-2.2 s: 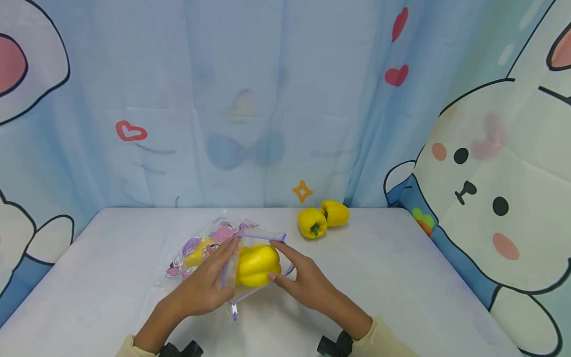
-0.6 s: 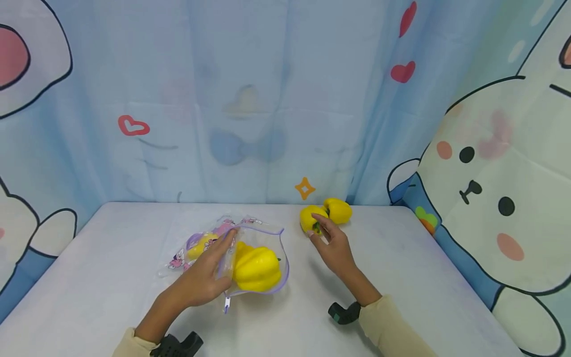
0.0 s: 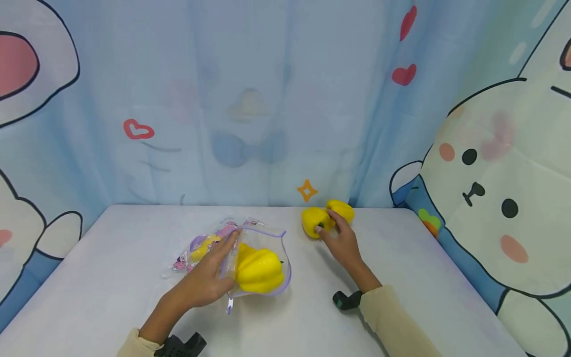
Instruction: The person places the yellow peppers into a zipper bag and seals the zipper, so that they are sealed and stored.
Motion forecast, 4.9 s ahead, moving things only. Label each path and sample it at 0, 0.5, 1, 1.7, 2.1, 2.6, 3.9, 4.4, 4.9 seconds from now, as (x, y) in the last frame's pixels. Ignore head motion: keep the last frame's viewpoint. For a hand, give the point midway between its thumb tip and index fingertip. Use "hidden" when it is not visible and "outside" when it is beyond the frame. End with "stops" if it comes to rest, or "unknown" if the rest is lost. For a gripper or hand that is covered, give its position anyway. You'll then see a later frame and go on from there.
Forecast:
yellow bell pepper: (260, 272) (260, 272) (260, 272) (260, 272) (260, 272) (260, 272) (260, 272) (248, 263) (247, 250)
yellow bell pepper: (316, 222) (313, 222) (310, 221) (307, 223) (302, 226) (301, 220) (281, 277) (272, 270) (263, 259)
right hand: (337, 217) (332, 215) (328, 216) (326, 218) (323, 218) (326, 214) (306, 264) (297, 260) (290, 251)

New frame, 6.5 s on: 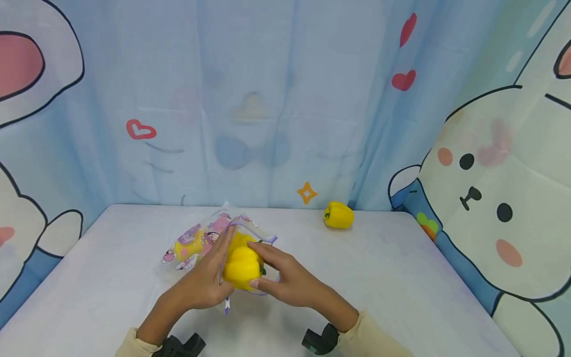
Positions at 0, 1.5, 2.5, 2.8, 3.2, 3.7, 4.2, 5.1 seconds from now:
yellow bell pepper: (243, 269) (232, 275) stops
right hand: (266, 259) (248, 266) (296, 238) (311, 231) (328, 223) (354, 213) stops

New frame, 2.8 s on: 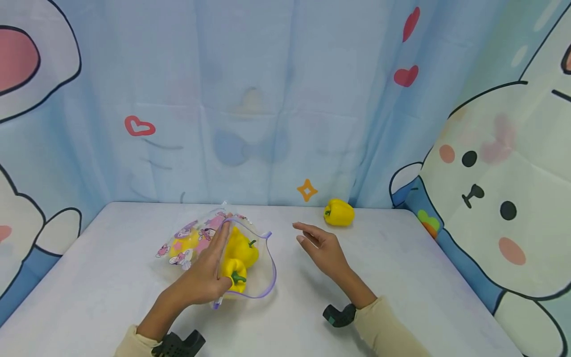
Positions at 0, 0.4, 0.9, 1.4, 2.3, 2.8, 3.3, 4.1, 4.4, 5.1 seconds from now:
yellow bell pepper: (339, 213) (339, 213) (339, 213) (338, 213) (337, 211) (333, 211) (323, 209) (299, 224) (291, 225) (266, 258)
right hand: (311, 229) (328, 221) (355, 211) (358, 210) (356, 208) (351, 207) (340, 207) (318, 222) (312, 224) (289, 253)

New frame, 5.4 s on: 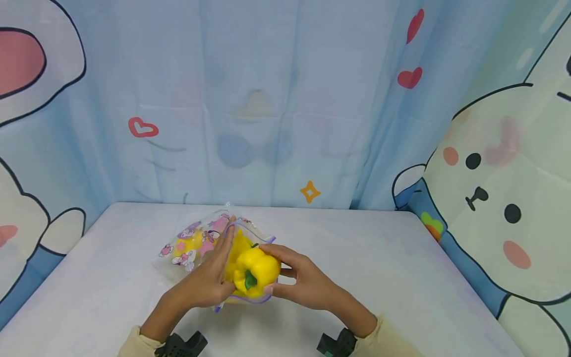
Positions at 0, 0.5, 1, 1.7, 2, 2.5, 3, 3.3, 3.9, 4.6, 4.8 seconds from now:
yellow bell pepper: (256, 272) (250, 270) (247, 268) (249, 256) (248, 248) (246, 247) (247, 249) (248, 252) (251, 258) (247, 265) (245, 264)
left hand: (251, 250) (253, 250) (254, 252) (256, 252) (255, 252) (250, 246) (244, 242) (243, 241) (248, 245) (252, 247) (260, 259)
right hand: (280, 262) (271, 261) (267, 258) (268, 249) (264, 242) (264, 243) (269, 243) (276, 244) (284, 235) (282, 240) (286, 235)

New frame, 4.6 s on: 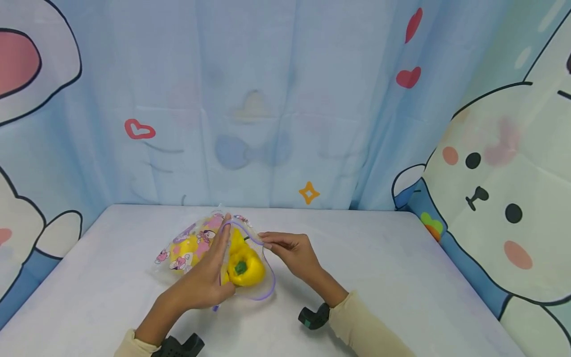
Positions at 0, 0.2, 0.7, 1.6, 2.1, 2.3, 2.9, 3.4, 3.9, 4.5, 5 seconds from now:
clear zipper bag with purple seal: (212, 255) (212, 255) (214, 256) (233, 238) (237, 252) (237, 261) (245, 261) stops
yellow bell pepper: hidden hidden hidden hidden hidden (256, 269) (262, 275) (261, 280) stops
yellow bell pepper: (225, 278) hidden hidden (203, 257) (205, 273) (204, 286) (213, 275) (208, 282) (213, 277) stops
yellow bell pepper: (245, 267) (244, 266) (243, 267) (233, 237) (236, 241) (238, 249) (246, 240) (244, 249) stops
left hand: (251, 249) (259, 261) (248, 262) (219, 234) (209, 233) (206, 234) (212, 221) (199, 215) (211, 219) stops
right hand: (281, 241) (286, 237) (296, 227) (313, 212) (329, 207) (333, 207) (337, 202) (336, 204) (338, 203) (351, 195) (305, 199)

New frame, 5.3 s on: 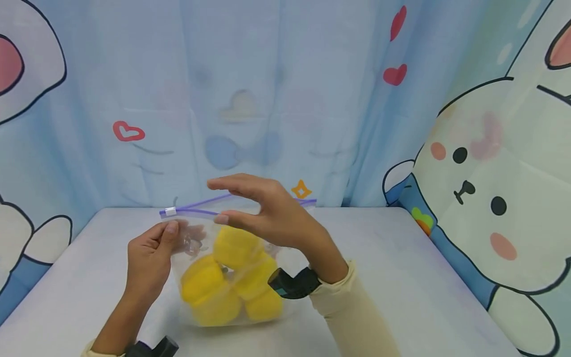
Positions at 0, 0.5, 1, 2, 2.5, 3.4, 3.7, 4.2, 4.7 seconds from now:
left hand: (202, 222) (204, 223) (204, 226) (203, 229) (197, 227) (184, 218) (184, 218) (183, 217) (191, 218)
right hand: (234, 202) (194, 205) (197, 214) (205, 221) (222, 220) (268, 210) (284, 208) (313, 206) (315, 201)

